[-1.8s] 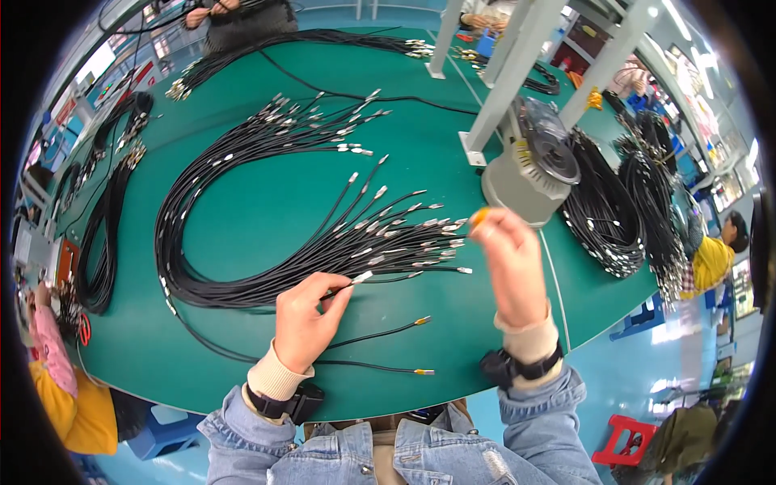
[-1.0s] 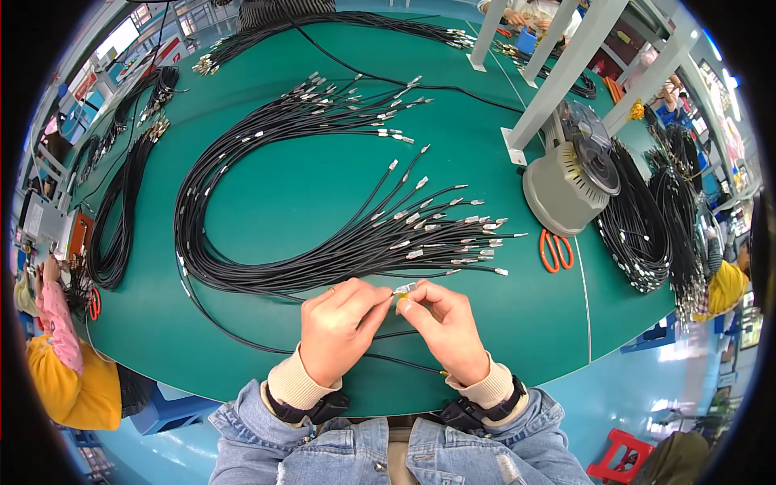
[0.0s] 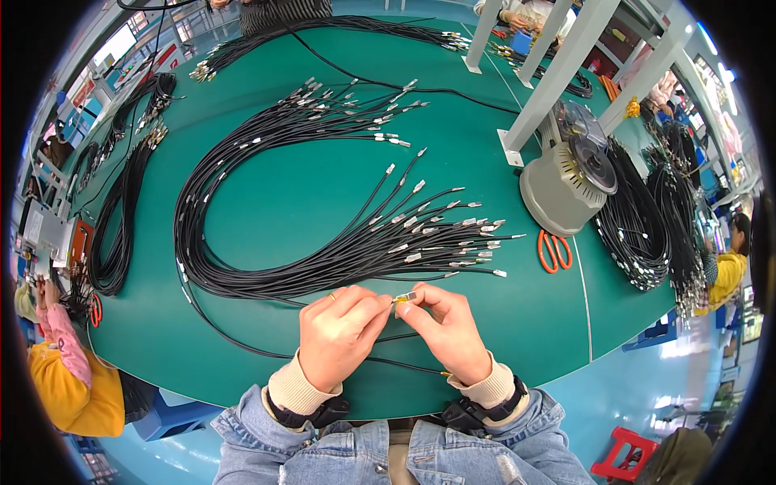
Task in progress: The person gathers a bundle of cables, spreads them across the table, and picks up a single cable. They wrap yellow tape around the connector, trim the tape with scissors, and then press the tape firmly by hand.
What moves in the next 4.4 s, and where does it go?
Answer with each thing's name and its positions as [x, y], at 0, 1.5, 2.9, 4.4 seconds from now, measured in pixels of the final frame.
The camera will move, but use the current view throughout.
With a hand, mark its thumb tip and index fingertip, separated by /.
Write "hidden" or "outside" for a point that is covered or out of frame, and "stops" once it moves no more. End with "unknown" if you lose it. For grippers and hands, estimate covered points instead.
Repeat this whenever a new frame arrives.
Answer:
black cable with metal connector: [390, 302] [382, 298] [380, 324] [405, 354]
piece of yellow tape: [401, 301] [392, 296] [390, 323] [442, 347]
left hand: [385, 308]/[384, 304] [378, 297]/[378, 290] [375, 315]/[376, 326] [347, 361]/[345, 354]
right hand: [399, 308]/[403, 314] [396, 307]/[391, 306] [391, 319]/[391, 307] [437, 341]/[438, 337]

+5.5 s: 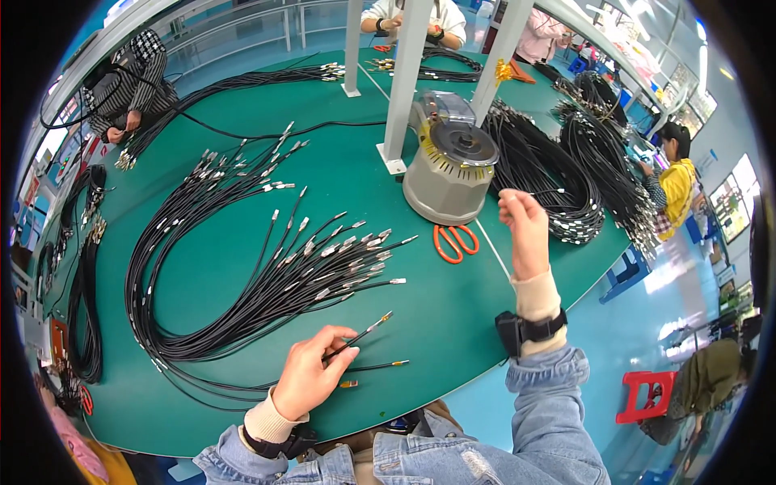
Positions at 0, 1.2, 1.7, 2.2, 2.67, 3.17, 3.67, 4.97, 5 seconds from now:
black cable with metal connector: [354, 339] [336, 333] [336, 343] [336, 344] [335, 345] [336, 346] [336, 346] [333, 341] [333, 341]
piece of yellow tape: hidden [405, 289] [346, 336] [348, 336] [346, 337] hidden hidden [341, 333] [341, 333]
left hand: [349, 352]/[349, 338] [334, 335]/[332, 330] [338, 346]/[335, 341] [338, 347]/[337, 343] [338, 347]/[336, 344] [338, 348]/[337, 345] [340, 349]/[337, 344] [334, 344]/[334, 338] [333, 344]/[334, 340]
right hand: [504, 197]/[496, 195] [410, 298]/[412, 298] [349, 344]/[352, 343] stops

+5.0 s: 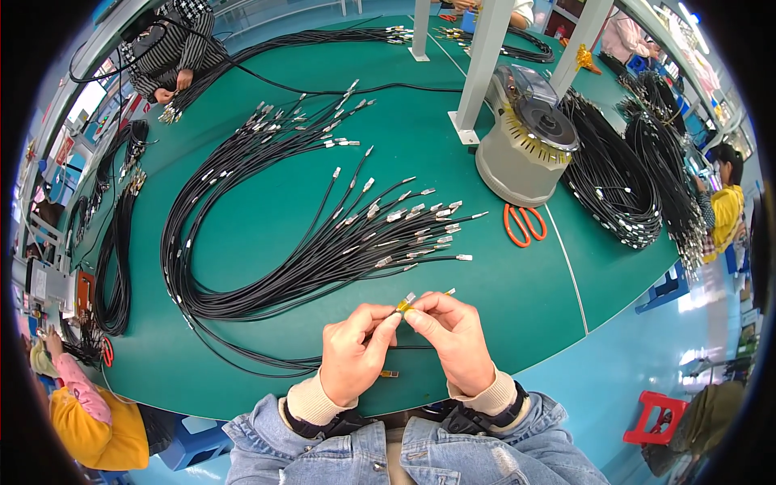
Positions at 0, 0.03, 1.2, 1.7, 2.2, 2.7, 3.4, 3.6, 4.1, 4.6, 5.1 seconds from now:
black cable with metal connector: [393, 314] [393, 314] [400, 314] [409, 315] [395, 312] [390, 311] [388, 310] [391, 311] [392, 326] [414, 337] [417, 352]
piece of yellow tape: [403, 307] [402, 307] [403, 309] [412, 306] [401, 307] [396, 307] [395, 304] [398, 306] [398, 320] [427, 334] [428, 352]
left hand: [393, 317]/[393, 311] [393, 317]/[393, 313] [402, 310]/[403, 312] [407, 311]/[408, 314] [393, 314]/[397, 323] [388, 312]/[392, 322] [387, 312]/[393, 323] [387, 313]/[395, 325] [386, 319]/[396, 349] [416, 338]/[412, 328] [418, 345]/[419, 336]
right hand: [410, 314]/[407, 314] [410, 314]/[406, 314] [419, 317]/[417, 287] [431, 314]/[423, 290] [409, 318]/[406, 288] [411, 315]/[407, 290] [407, 312]/[405, 310] [405, 311]/[404, 308] [402, 318]/[398, 314] [483, 280]/[476, 278] [577, 201]/[569, 198]

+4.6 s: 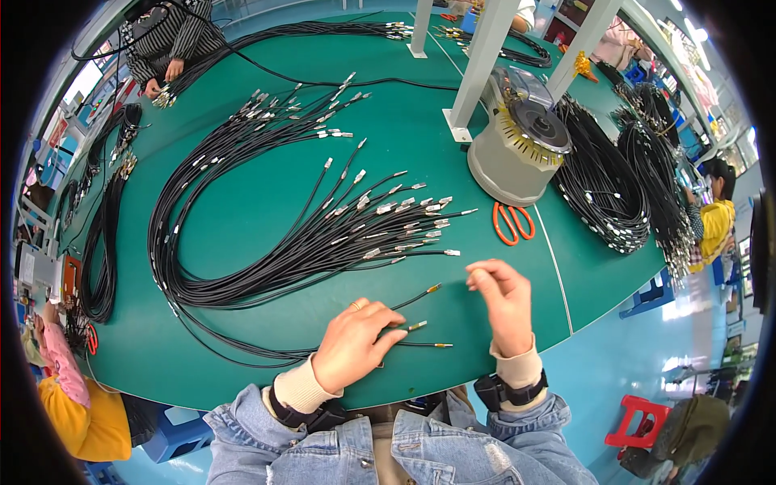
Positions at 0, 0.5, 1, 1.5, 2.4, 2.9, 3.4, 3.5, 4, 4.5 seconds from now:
black cable with metal connector: [400, 331] [411, 347] [381, 353] stops
black cable with metal connector: hidden hidden hidden [356, 267] [352, 288] [351, 290] [352, 290] [352, 290] [352, 294] [332, 309]
piece of yellow tape: [413, 327] [415, 346] stops
piece of yellow tape: hidden hidden [568, 150] [562, 171] [377, 294] [366, 283] [368, 283] [368, 283] [367, 284] [354, 297]
left hand: [402, 331]/[399, 321] [404, 340]/[405, 330] [363, 301]/[362, 290] [347, 271]/[344, 263] [353, 293]/[352, 282] [354, 295]/[354, 281] [354, 294]/[353, 283] [354, 295]/[353, 284] [358, 298]/[354, 289] [349, 300]/[343, 303]
right hand: [471, 276]/[464, 274] [567, 204]/[560, 200] [575, 142]/[571, 146] [570, 174]/[563, 177] [379, 303]/[382, 300] [369, 291]/[372, 288] [371, 290]/[372, 288] [371, 290]/[372, 288] [370, 292]/[371, 289] [393, 289]/[387, 278]

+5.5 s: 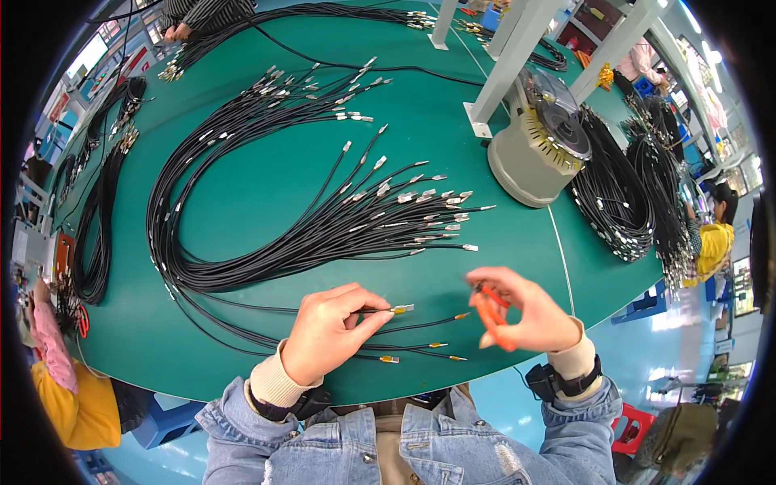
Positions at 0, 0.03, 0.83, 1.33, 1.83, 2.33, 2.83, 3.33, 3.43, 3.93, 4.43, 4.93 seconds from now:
orange-handled scissors: [491, 313] [481, 319] [438, 335] [438, 335] [435, 335] [506, 252] [517, 252] stops
black cable with metal connector: [373, 312] [373, 312] [370, 323] [371, 323] [371, 323] [368, 307] [368, 285] [364, 286] [366, 288] [366, 293] [367, 297] [363, 305]
piece of yellow tape: [399, 310] [399, 311] [396, 325] [396, 327] [396, 327] [388, 306] [381, 280] [377, 283] [379, 284] [378, 288] [377, 290] [373, 300]
left hand: [382, 316]/[379, 310] [382, 318]/[379, 311] [383, 332]/[366, 323] [385, 331]/[365, 320] [383, 329]/[364, 319] [381, 312]/[382, 294] [365, 290]/[376, 268] [361, 287]/[354, 287] [363, 289]/[356, 289] [363, 292]/[358, 296] [361, 291]/[362, 302] [360, 292]/[366, 314]
right hand: [486, 324]/[477, 278] [474, 336]/[463, 288] [445, 346]/[419, 318] [440, 346]/[412, 322] [436, 344]/[410, 320] [503, 258]/[495, 235] [421, 290]/[418, 267] [382, 294]/[381, 288] [382, 295]/[382, 291] [384, 292]/[382, 291] [380, 296]/[379, 290] [381, 305]/[374, 293]

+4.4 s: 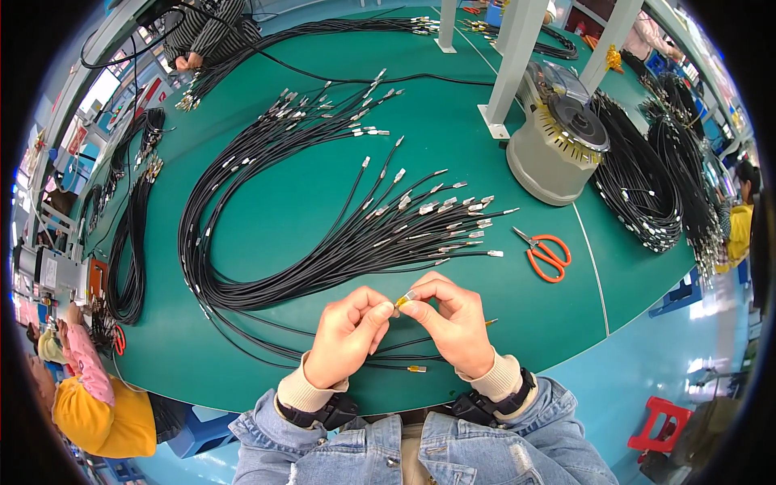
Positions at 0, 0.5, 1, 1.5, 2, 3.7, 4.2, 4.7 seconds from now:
black cable with metal connector: [392, 309] [388, 317] [400, 311] [408, 342] stops
black cable with metal connector: hidden hidden hidden [416, 269] [420, 282] hidden [420, 295] [418, 298]
piece of yellow tape: [401, 302] [398, 312] [410, 310] [427, 347] stops
left hand: [387, 303]/[388, 314] [385, 305]/[392, 326] [412, 314]/[408, 310] [412, 298]/[412, 284] [416, 289]/[414, 279] unknown
right hand: [405, 307]/[404, 301] [406, 316]/[399, 305] [423, 307]/[414, 298] [484, 315]/[481, 310] [617, 156]/[610, 155] [606, 155]/[601, 154] [605, 159]/[604, 158] [614, 156]/[609, 154]

